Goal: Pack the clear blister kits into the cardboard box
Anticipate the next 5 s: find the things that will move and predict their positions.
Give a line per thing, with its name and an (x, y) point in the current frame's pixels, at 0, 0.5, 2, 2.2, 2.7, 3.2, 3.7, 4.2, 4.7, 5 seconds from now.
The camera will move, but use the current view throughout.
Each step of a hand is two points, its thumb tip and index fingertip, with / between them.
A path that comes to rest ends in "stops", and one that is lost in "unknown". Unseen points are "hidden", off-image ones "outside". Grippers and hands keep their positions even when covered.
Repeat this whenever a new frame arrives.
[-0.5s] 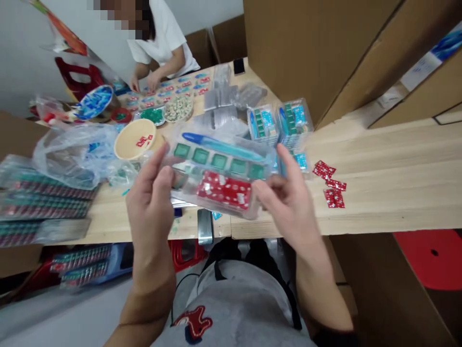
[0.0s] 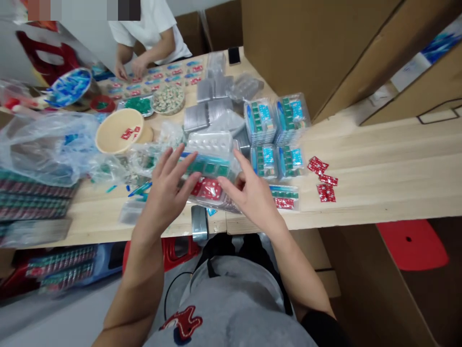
clear blister kit with red packet: (283, 198) (283, 198) (283, 198) (283, 198) (284, 199) (310, 177) (199, 177) (205, 181) stops
left hand: (193, 175)/(195, 155) (204, 179)/(199, 159) (255, 228)/(271, 210) (270, 209)/(268, 200) (272, 206)/(268, 196) (263, 191)/(263, 154) (182, 171)/(181, 147) (209, 175)/(209, 154) (208, 171)/(205, 153) (208, 170)/(207, 152)
right hand: (217, 179)/(230, 148) (295, 202)/(297, 204) (294, 203)/(296, 201) (293, 203)/(295, 199) (297, 203)/(296, 201) (324, 200)/(341, 164) (208, 189)/(215, 155) (293, 205)/(293, 204) (295, 208)/(294, 208) (295, 203)/(301, 205)

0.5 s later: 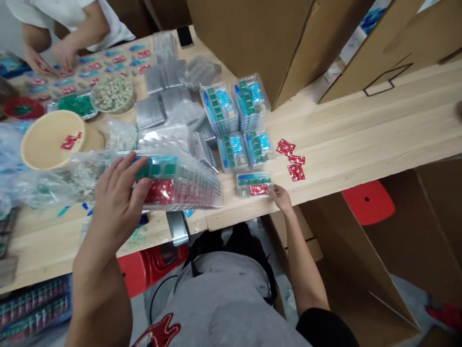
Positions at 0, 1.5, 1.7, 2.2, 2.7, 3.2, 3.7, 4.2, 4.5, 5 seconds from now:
clear blister kit with red packet: (254, 184) (254, 184) (254, 184) (258, 184) (251, 159) (142, 179) (153, 183) stops
clear blister kit with red packet: hidden hidden hidden hidden hidden (255, 184) (255, 184) (255, 184) (256, 184) (239, 165)
left hand: (150, 180)/(146, 158) (212, 223)/(219, 202) (245, 197)/(242, 188) (248, 193)/(243, 184) (205, 183)/(194, 141) (120, 176)/(115, 148) (152, 175)/(154, 150) (151, 171)/(151, 150) (151, 169)/(152, 149) (129, 166)/(135, 147)
right hand: (270, 185)/(272, 187) (269, 187)/(272, 184) (268, 187)/(271, 183) (272, 187)/(271, 184) (279, 180)/(293, 141) (150, 192)/(157, 151) (268, 189)/(269, 188) (271, 191)/(271, 191) (269, 186)/(275, 187) (273, 183)/(289, 145)

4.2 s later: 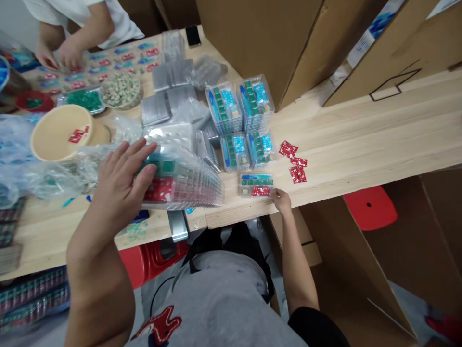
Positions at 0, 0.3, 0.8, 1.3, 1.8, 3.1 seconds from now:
tall stack of clear blister kits: (182, 180) (182, 180) (182, 180) (182, 180) (182, 180) (169, 193)
clear blister kit with red packet: (256, 185) (257, 184) (241, 163) (132, 153) (139, 169) (134, 188)
left hand: (155, 166)/(155, 146) (155, 164)/(156, 144) (134, 160)/(140, 142) (58, 134)/(92, 127) (109, 160)/(116, 138) (121, 178)/(131, 156)
right hand: (271, 192)/(271, 192) (269, 187)/(275, 188) (273, 183)/(291, 146) (157, 167)/(177, 103) (167, 177)/(183, 130) (223, 180)/(221, 185)

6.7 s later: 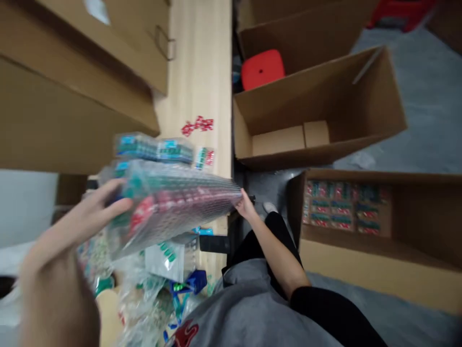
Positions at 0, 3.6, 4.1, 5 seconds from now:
tall stack of clear blister kits: (173, 204) (273, 203) (286, 200) (312, 195)
clear blister kit with red packet: (130, 210) (265, 208) (280, 204) (308, 196)
right hand: (239, 189)/(236, 193) (299, 184)/(295, 184) unknown

